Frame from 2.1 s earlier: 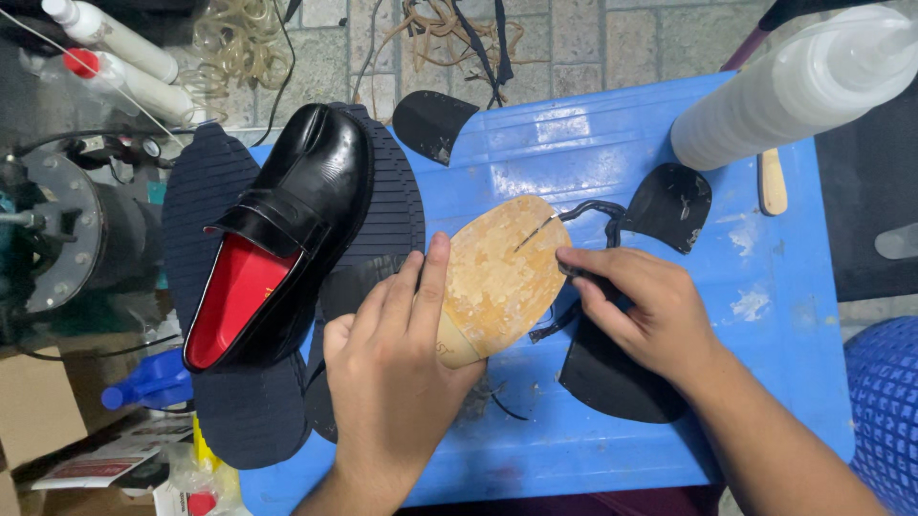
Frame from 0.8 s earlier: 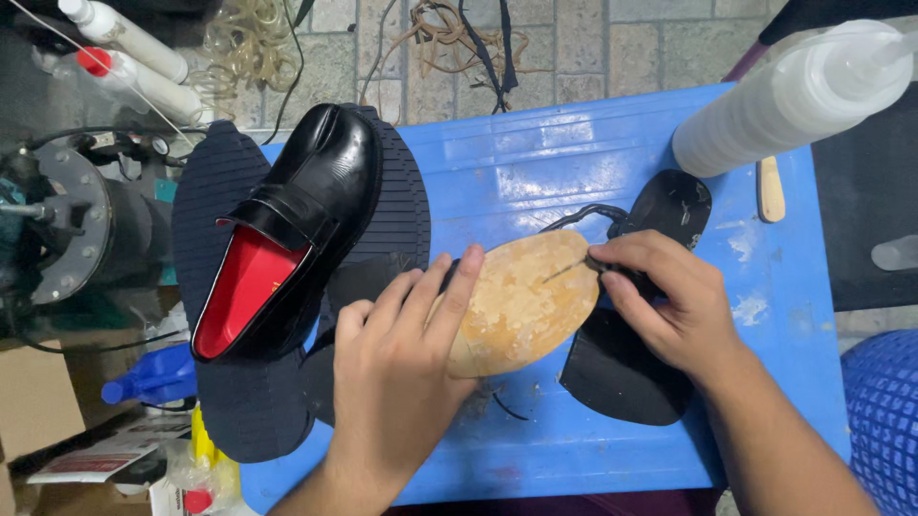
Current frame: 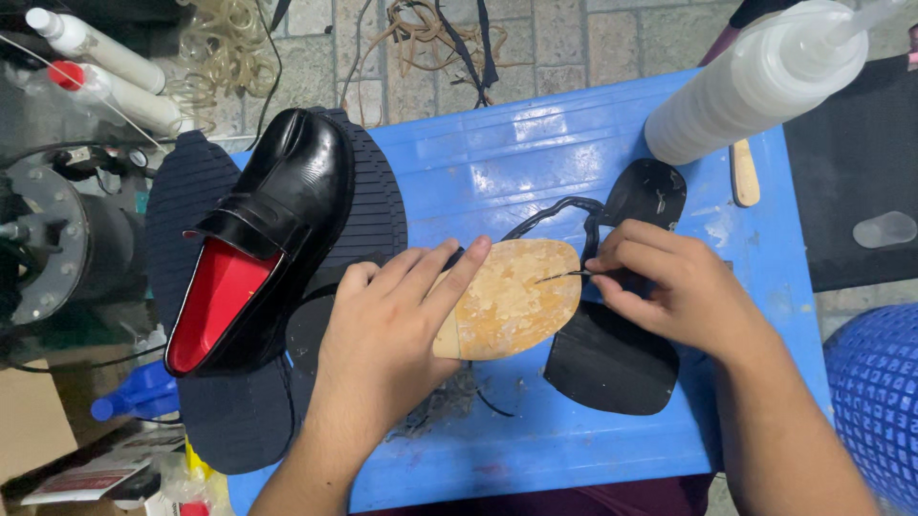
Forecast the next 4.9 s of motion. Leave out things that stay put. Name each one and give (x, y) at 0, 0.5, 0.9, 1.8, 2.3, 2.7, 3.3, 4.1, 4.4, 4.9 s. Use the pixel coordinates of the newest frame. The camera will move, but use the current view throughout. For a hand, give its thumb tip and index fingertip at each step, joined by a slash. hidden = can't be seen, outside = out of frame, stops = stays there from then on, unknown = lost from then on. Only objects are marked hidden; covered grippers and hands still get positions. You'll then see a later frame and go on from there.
red and grey utility knife: (638, 275) (638, 271) (639, 266) (657, 262) (665, 264) (674, 273) (650, 271) (646, 271) (648, 266) (653, 250)
right hand: (602, 285)/(601, 269) (597, 281)/(595, 267) (576, 289)/(589, 272) (592, 291)/(594, 273) (589, 294)/(585, 271) (585, 291)/(588, 275) (570, 288)/(593, 278) (593, 294)/(597, 275) (592, 293)/(594, 276) (601, 290)/(566, 265)

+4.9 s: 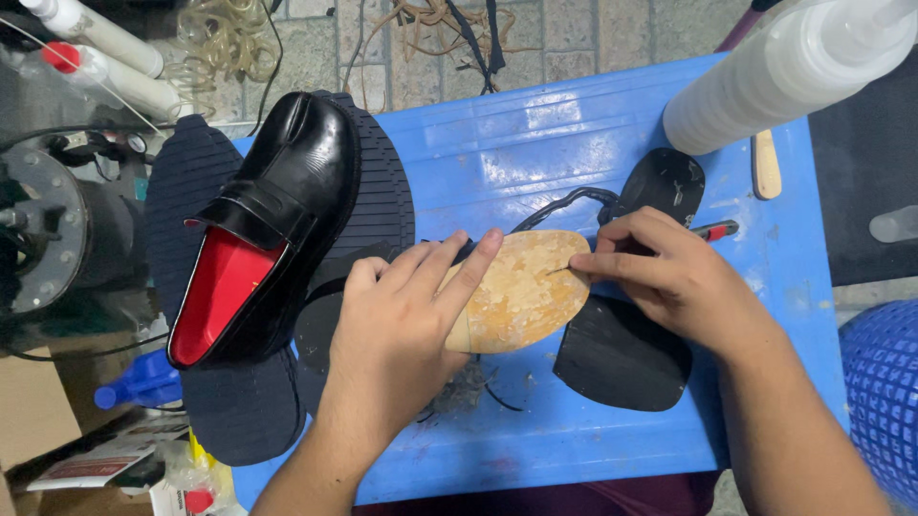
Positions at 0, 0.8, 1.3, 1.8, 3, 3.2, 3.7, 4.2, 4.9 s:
red and grey utility knife: (667, 244) (668, 234) (676, 275) (686, 275) (699, 279) (699, 278) (699, 282) (684, 272) (666, 268)
left hand: (459, 342)/(493, 232) (464, 341)/(491, 228) (467, 345)/(494, 230) (465, 343)/(496, 221) (587, 262)/(588, 239) (585, 260)/(584, 244) (587, 208)/(570, 197) (549, 255)/(532, 239) (551, 249)/(530, 246)
right hand: (612, 285)/(576, 259) (621, 243)/(604, 215) (585, 281)/(582, 255) (579, 266)/(583, 252) (590, 259)/(603, 242) (596, 252)/(601, 243) (597, 273)/(599, 256) (642, 279)/(631, 257) (610, 292)/(603, 271)

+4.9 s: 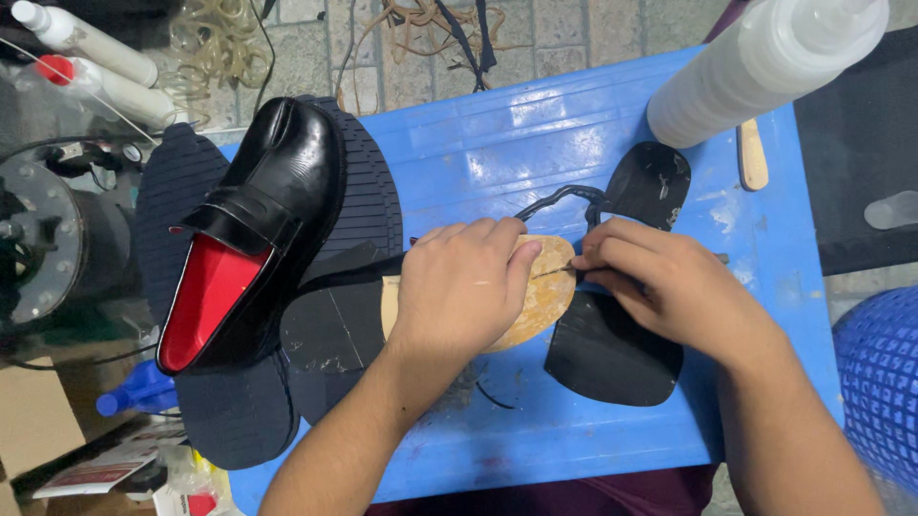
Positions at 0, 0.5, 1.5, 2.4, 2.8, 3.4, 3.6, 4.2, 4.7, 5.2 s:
red and grey utility knife: (650, 262) (647, 255) (646, 259) (684, 238) (682, 240) (694, 239) (695, 241) (694, 244) (690, 256) (690, 256)
left hand: (534, 246)/(515, 244) (534, 246)/(513, 244) (538, 252)/(514, 250) (541, 274)/(559, 248) (568, 315)/(569, 284) (588, 308)/(576, 273) (591, 300)/(571, 267) (576, 289)/(568, 239) (534, 348)/(509, 204) (527, 350)/(509, 206)
right hand: (596, 288)/(588, 267) (595, 285)/(586, 272) (568, 288)/(595, 273) (619, 256)/(623, 234) (611, 261)/(605, 229) (594, 310)/(582, 241) (594, 307)/(583, 239) (590, 298)/(583, 244) (570, 284)/(570, 255) (551, 282)/(553, 255)

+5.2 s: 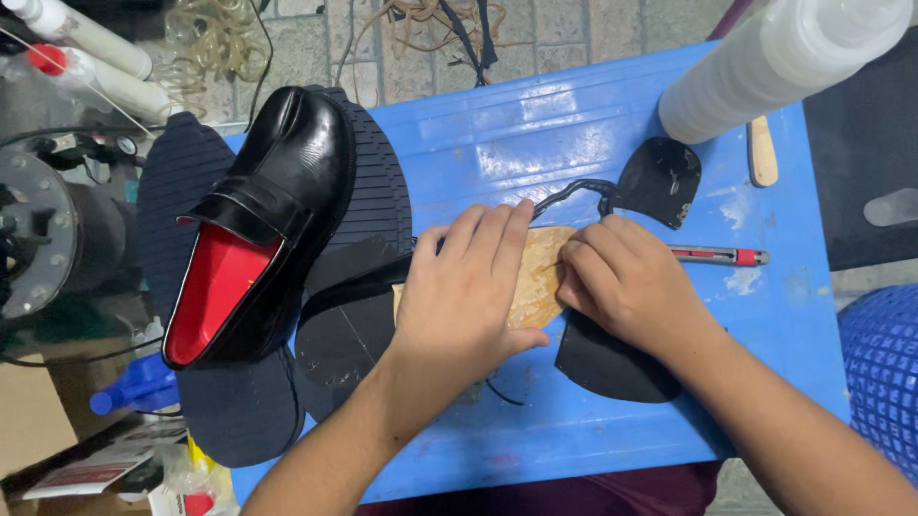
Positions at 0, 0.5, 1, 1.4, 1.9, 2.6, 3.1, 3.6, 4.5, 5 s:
red and grey utility knife: (699, 254) (699, 254) (699, 254) (699, 254) (689, 256) (653, 248) (656, 246) (666, 244) (653, 242) (675, 235)
left hand: (541, 348)/(527, 202) (541, 347)/(526, 205) (542, 348)/(524, 204) (543, 348)/(525, 204) (544, 331)/(528, 207) (565, 336)/(541, 206) (564, 331)/(543, 206) stops
right hand: (564, 280)/(568, 253) (576, 275)/(584, 254) (572, 268)/(575, 255) (582, 267)/(578, 255) (617, 264)/(628, 239) (602, 278)/(599, 247) (591, 268)/(592, 248) (576, 270)/(598, 254) (578, 273)/(597, 262) (606, 256)/(628, 247)

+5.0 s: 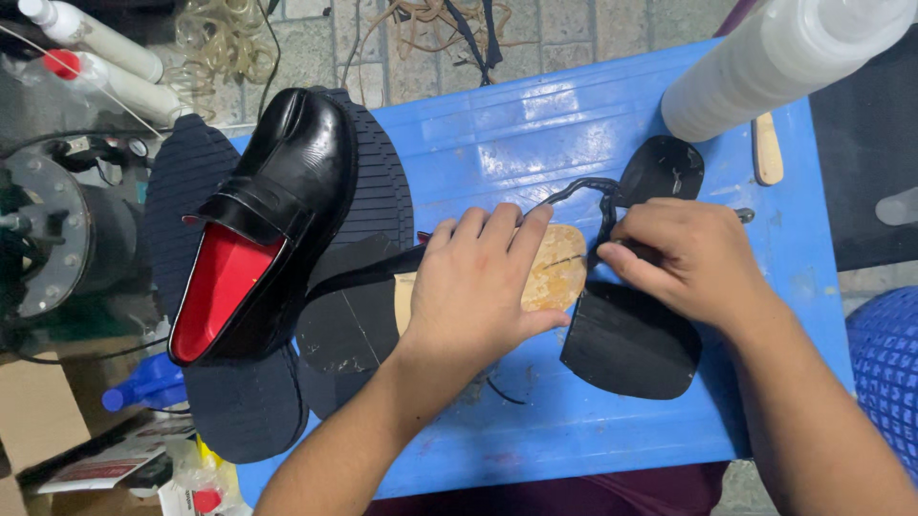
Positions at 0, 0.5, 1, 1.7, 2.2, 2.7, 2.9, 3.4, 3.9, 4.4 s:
black loafer with tan sole: (445, 292) (447, 303) (445, 298) (445, 314) stops
red and grey utility knife: (674, 235) (681, 228) (683, 234) (660, 266) (665, 257) (667, 255) (665, 255) (658, 262) (650, 263) (645, 268)
left hand: (562, 326)/(541, 209) (578, 296)/(571, 267) (580, 288)/(574, 238) (550, 324)/(525, 229) (548, 323)/(524, 228) (548, 322)/(523, 228) (548, 323)/(523, 230) (548, 324)/(523, 231) (550, 324)/(524, 228) (544, 303)/(535, 244)
right hand: (604, 256)/(626, 247) (617, 240)/(613, 221) (617, 243)/(616, 225) (592, 278)/(598, 263) (591, 282)/(595, 265) (595, 282)/(598, 266) (591, 283)/(597, 269) (572, 279)/(592, 273) (576, 286)/(594, 278) (595, 291)/(595, 269)

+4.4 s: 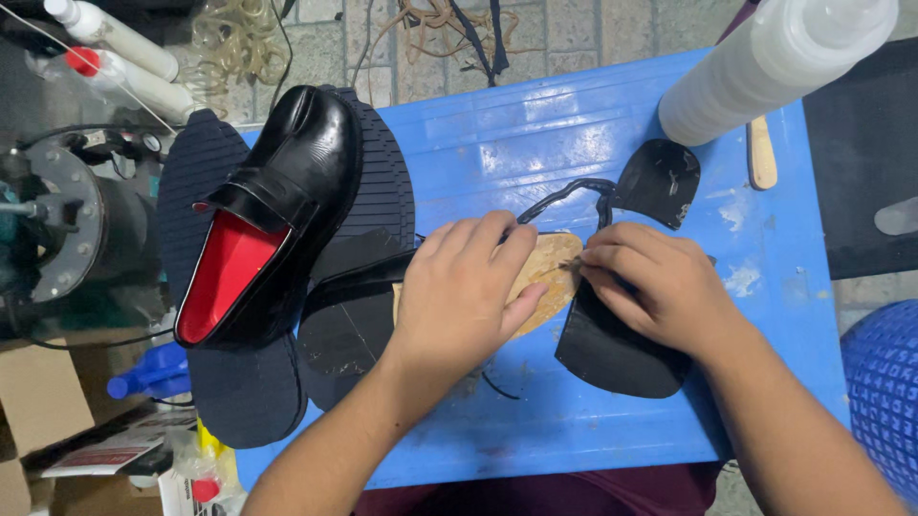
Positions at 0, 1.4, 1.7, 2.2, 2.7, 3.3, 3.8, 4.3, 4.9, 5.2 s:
black loafer with tan sole: (445, 298) (438, 274) (438, 274) (438, 273) (441, 272) (437, 273) (438, 278) (433, 322) (440, 307) (437, 303)
red and grey utility knife: (640, 261) (631, 254) (629, 252) (631, 255) (640, 247) (630, 249) (644, 246) (622, 255) (594, 256) (577, 256)
left hand: (541, 292)/(532, 233) (531, 218)/(523, 206) (529, 216)/(521, 205) (529, 213)/(521, 204) (532, 220)/(524, 203) (532, 218)/(527, 202) (530, 227)/(526, 215) (477, 342)/(459, 223) (504, 314)/(470, 204) (499, 307)/(472, 204)
right hand: (591, 283)/(591, 261) (558, 283)/(543, 257) (557, 284)/(541, 256) (554, 278)/(541, 254) (584, 261)/(562, 235) (554, 278)/(543, 257) (587, 249)/(576, 225) (589, 261)/(579, 232) (564, 257)/(554, 239) (547, 259)/(538, 228)

